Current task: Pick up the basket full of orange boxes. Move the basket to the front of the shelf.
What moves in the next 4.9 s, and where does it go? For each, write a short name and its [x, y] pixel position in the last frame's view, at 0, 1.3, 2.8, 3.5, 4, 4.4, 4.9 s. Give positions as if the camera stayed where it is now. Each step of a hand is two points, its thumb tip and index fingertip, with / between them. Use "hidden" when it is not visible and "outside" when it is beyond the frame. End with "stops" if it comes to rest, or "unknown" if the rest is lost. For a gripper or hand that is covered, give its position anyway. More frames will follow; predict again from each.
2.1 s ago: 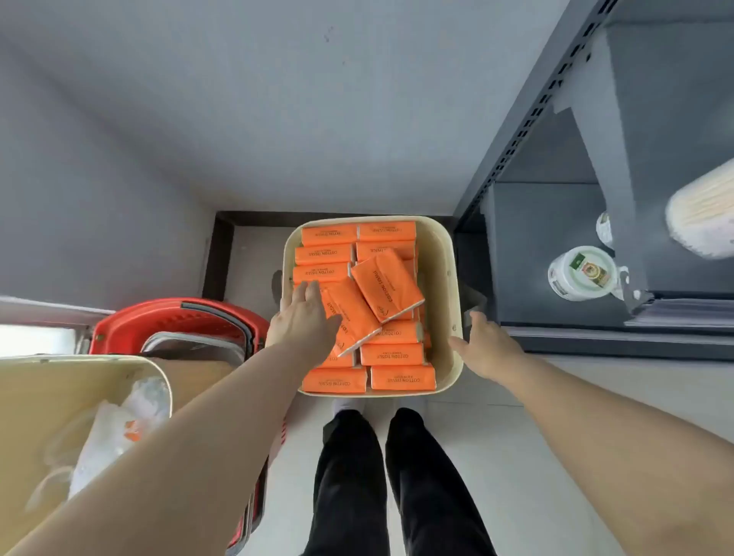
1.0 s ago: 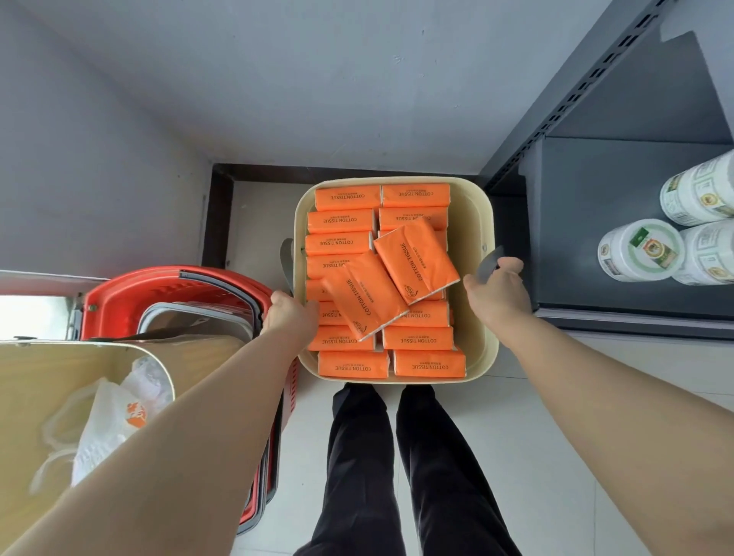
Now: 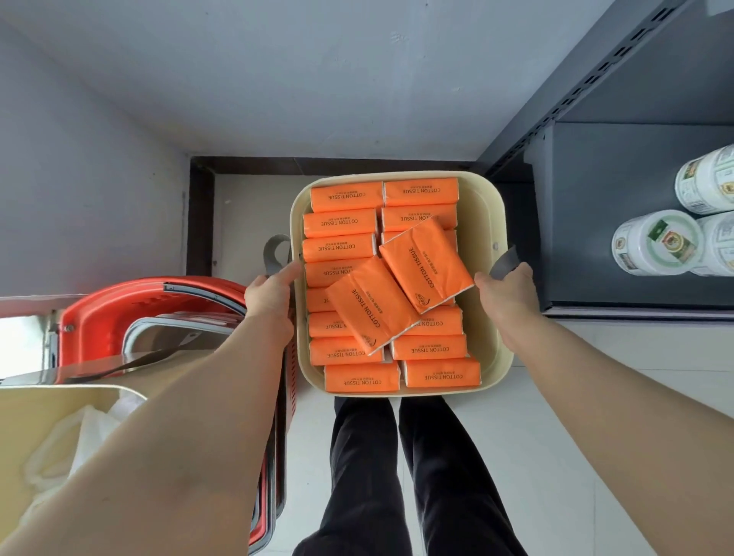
beige plastic basket: [400, 283] [581, 503] outside outside outside outside outside
left hand: [305, 265]/[294, 273] [493, 393]/[455, 327] outside outside outside outside outside
right hand: [484, 272]/[515, 265] outside/[674, 536] outside outside outside outside outside

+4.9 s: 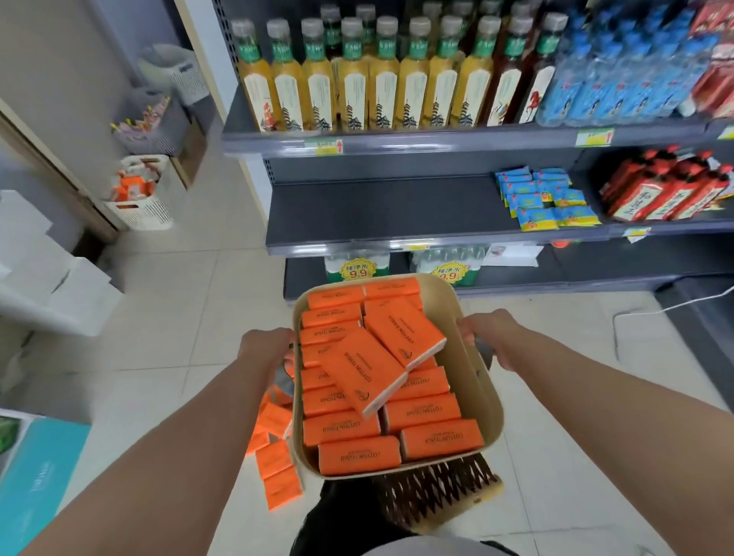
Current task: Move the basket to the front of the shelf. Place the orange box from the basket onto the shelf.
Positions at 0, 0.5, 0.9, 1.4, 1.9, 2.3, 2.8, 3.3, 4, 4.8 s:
beige plastic basket: [395, 376] [378, 338] [406, 330] [452, 340] [430, 365] [434, 368] [434, 361] [435, 336] [443, 363] [437, 330]
left hand: [295, 343]/[291, 346] [303, 260]/[301, 261] [383, 240]/[385, 238] [427, 246]/[428, 239] [424, 282]/[413, 288] [424, 300]/[423, 301] [421, 299]/[417, 303] [442, 288]/[440, 291] [438, 271]/[439, 274] [451, 302]/[448, 296]
right hand: [467, 337]/[472, 335] [438, 265]/[441, 264] [498, 228]/[502, 232] [535, 233]/[536, 237] [500, 276]/[504, 283] [492, 300]/[497, 306] [495, 298]/[500, 299] [481, 300]/[481, 291] [468, 282]/[461, 274] [478, 306]/[475, 298]

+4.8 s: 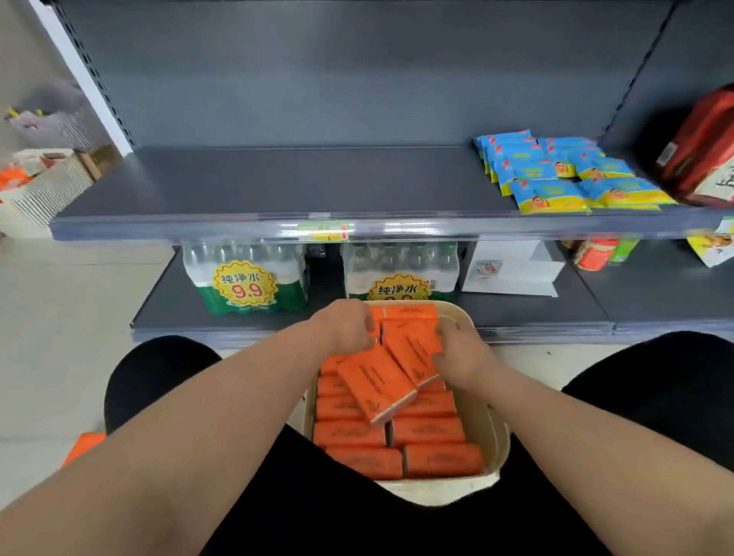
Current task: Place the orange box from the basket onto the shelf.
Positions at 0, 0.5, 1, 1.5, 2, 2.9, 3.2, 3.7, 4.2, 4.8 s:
beige plastic basket: [404, 395] [392, 409] stops
orange tissue pack: [376, 383] [378, 384] [378, 388] [350, 413] [390, 262] [439, 133] [443, 126] [439, 112] stops
orange tissue pack: [415, 352] [414, 356] [425, 345] [430, 346] [468, 267] [444, 183] [439, 175] [429, 153] [440, 140] [440, 137]
left hand: [373, 339]/[372, 327] [381, 359]/[371, 330] [375, 379]/[392, 336] [343, 404]/[361, 360] [377, 266]/[368, 245] [420, 123]/[431, 111] [427, 118]/[433, 99] [406, 102]/[418, 92] [403, 114]/[416, 101] [360, 347]/[368, 330]
right hand: [433, 351]/[430, 336] [415, 363]/[438, 350] [434, 356]/[437, 326] [445, 354]/[440, 327] [497, 273]/[493, 243] [479, 156]/[465, 136] [473, 142]/[460, 121] [454, 124]/[444, 103] [457, 144]/[450, 115] [432, 348]/[420, 327]

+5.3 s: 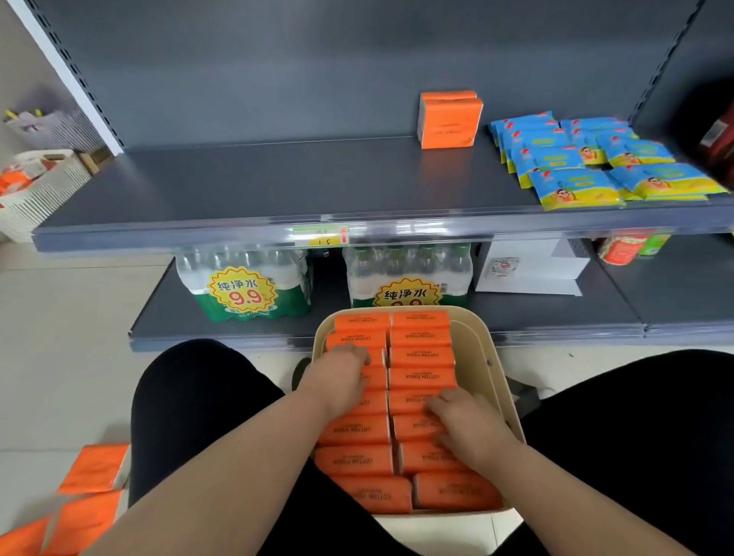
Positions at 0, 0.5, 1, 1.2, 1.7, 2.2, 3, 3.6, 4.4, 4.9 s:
orange tissue pack: [353, 430] [353, 430] [366, 421] [368, 423] [380, 366] [393, 302] [454, 131] [453, 106] [458, 110] [458, 110]
orange tissue pack: [422, 426] [425, 382] [425, 368] [425, 371] [436, 371] [464, 304] [480, 174] [452, 149] [457, 141] [457, 141]
left hand: [359, 372]/[368, 354] [345, 367]/[353, 358] [361, 429]/[357, 410] [356, 430]/[350, 415] [371, 372]/[363, 355] [380, 316]/[384, 274] [443, 127]/[450, 106] [435, 95]/[428, 78] [396, 217]/[404, 200] [356, 389]/[362, 372]
right hand: [434, 431]/[420, 403] [434, 375]/[432, 354] [437, 373]/[425, 336] [438, 376]/[423, 338] [447, 381]/[437, 343] [486, 313]/[472, 279] [507, 164]/[490, 136] [473, 123]/[462, 104] [453, 259]/[442, 228] [430, 409]/[418, 383]

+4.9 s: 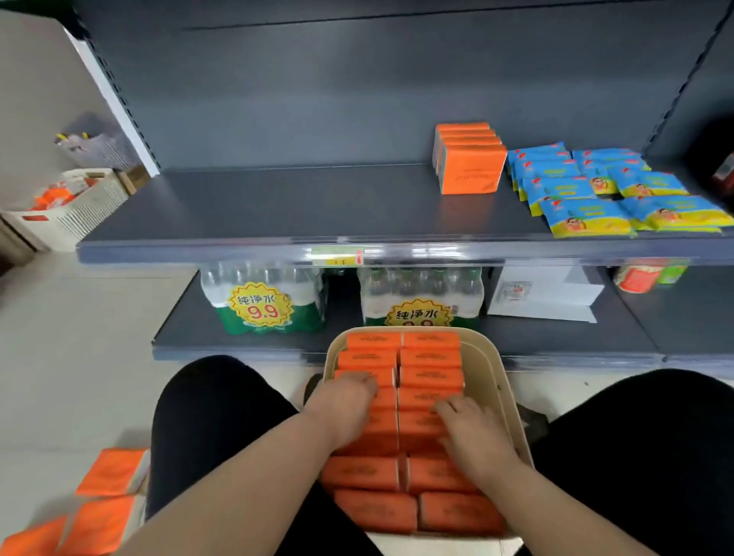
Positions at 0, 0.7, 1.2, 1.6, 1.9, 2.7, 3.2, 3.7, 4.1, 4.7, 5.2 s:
orange tissue pack: [376, 426] [374, 427] [380, 434] [386, 422] [404, 336] [471, 185] [482, 169] [478, 157] stops
orange tissue pack: [424, 425] [422, 421] [438, 393] [451, 383] [477, 326] [513, 216] [494, 207] [468, 194] [480, 180] stops
orange tissue pack: [422, 399] [422, 399] [422, 399] [422, 399] [422, 399] [422, 399] [422, 399] [422, 399] [422, 399] [418, 403] [420, 417]
left hand: [365, 407]/[371, 390] [353, 413]/[361, 402] [359, 415]/[363, 415] [369, 426]/[376, 401] [386, 343]/[396, 311] [458, 173]/[469, 158] [474, 154]/[469, 129] [429, 150]/[431, 134] [419, 202]/[427, 185] [371, 390]/[385, 377] [357, 390]/[367, 375]
right hand: [437, 431]/[426, 404] [435, 423]/[427, 399] [455, 418]/[446, 382] [474, 392]/[457, 356] [506, 326]/[489, 294] [542, 203]/[530, 166] [522, 186]/[505, 158] [489, 178]/[476, 150] [485, 229]/[475, 196] [437, 400]/[421, 381] [438, 407]/[427, 390]

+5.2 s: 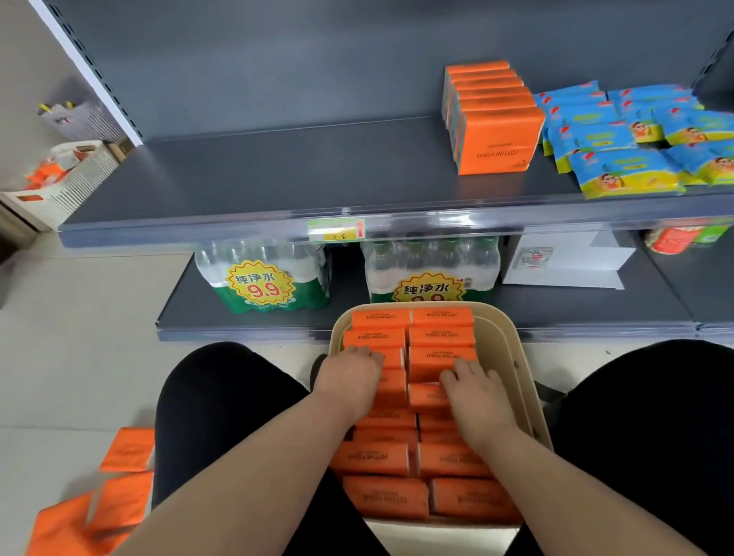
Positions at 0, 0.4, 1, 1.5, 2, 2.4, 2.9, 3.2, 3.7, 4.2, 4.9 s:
orange tissue pack: [388, 387] [388, 387] [408, 347] [489, 171] [508, 154] [508, 128] stops
orange tissue pack: [431, 397] [444, 397] [471, 343] [535, 248] [542, 241] [510, 173] [494, 174] [498, 171] [511, 167] stops
orange tissue pack: [389, 359] [389, 359] [389, 359] [389, 359] [389, 359] [389, 359] [389, 359] [389, 359] [389, 359] [388, 364] [387, 378]
orange tissue pack: [439, 360] [439, 360] [439, 360] [439, 360] [439, 360] [439, 360] [439, 360] [439, 360] [439, 360] [430, 368] [447, 381]
left hand: [364, 374]/[373, 357] [363, 381]/[372, 366] [399, 357]/[395, 335] [472, 169]/[471, 139] [504, 134]/[508, 111] [471, 98]/[472, 86] [438, 141]/[448, 120] [421, 178]/[436, 159] [377, 352]/[393, 336] [361, 352]/[373, 335] [363, 367]/[368, 356]
right hand: [450, 390]/[438, 371] [476, 398]/[459, 375] [502, 345]/[486, 311] [585, 254]/[568, 209] [587, 257]/[582, 211] [555, 168]/[543, 129] [527, 157]/[511, 121] [534, 178]/[520, 130] [465, 338]/[443, 316] [448, 367]/[430, 342] [467, 377]/[452, 355]

